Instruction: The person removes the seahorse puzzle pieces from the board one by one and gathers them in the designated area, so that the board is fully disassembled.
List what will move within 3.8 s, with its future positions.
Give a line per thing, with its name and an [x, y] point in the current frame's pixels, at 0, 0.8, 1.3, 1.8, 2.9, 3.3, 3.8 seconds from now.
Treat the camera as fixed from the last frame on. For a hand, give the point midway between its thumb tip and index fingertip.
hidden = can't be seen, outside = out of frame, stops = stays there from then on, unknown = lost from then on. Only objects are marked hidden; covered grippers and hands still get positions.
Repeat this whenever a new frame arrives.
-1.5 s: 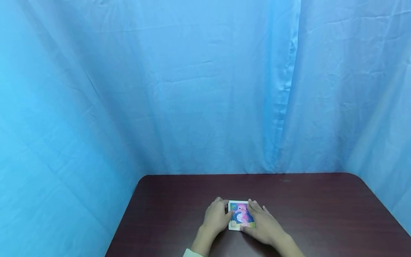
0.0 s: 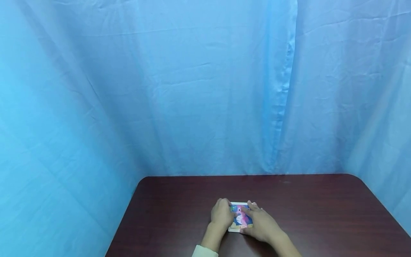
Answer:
blue-green corner puzzle piece: [234, 208] [234, 208] [234, 209] [232, 208] [218, 205] [209, 207] [203, 207]
left hand: [237, 209] [236, 208] [236, 207] [235, 206] [222, 204] [213, 206] [207, 205]

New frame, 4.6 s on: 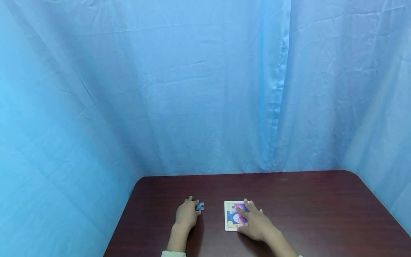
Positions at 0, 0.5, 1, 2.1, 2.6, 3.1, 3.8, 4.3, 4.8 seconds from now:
left hand: [203, 204] [203, 204] [203, 203] [207, 201] [220, 203] [226, 206] [232, 212] stops

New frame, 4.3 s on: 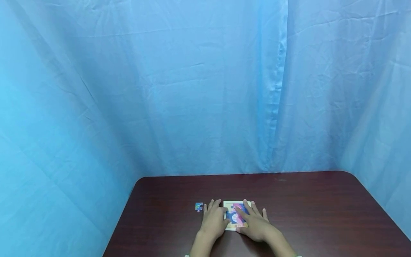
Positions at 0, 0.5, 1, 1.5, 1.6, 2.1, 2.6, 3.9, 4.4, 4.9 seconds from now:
blue and white edge puzzle piece: [231, 216] [231, 216] [231, 216] [231, 216] [231, 216] [231, 216] [230, 216] [230, 215] [221, 218] [213, 218]
left hand: [232, 213] [232, 213] [232, 213] [231, 212] [230, 211] [232, 214] [231, 212] [230, 213] [223, 212] [215, 210]

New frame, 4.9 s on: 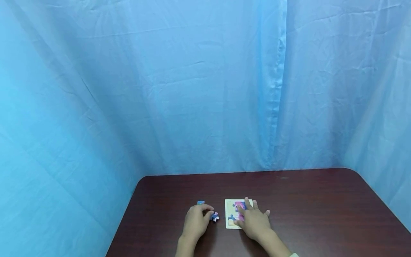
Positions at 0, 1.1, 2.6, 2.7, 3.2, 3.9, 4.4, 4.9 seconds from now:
blue and white edge puzzle piece: [215, 216] [200, 218] hidden hidden [201, 219] stops
left hand: [217, 209] [202, 213] [225, 215] [227, 215] [234, 216] stops

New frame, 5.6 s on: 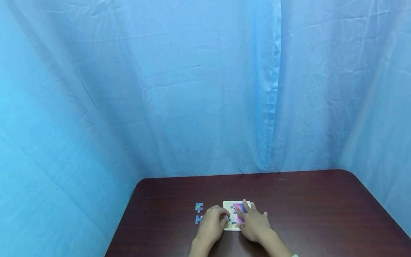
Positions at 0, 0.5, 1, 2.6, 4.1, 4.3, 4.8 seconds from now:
blue and sandy corner puzzle piece: [228, 222] [225, 224] [221, 228] [200, 234] stops
left hand: [231, 216] [229, 219] [226, 222] [203, 226] [237, 213] [237, 214] [236, 218]

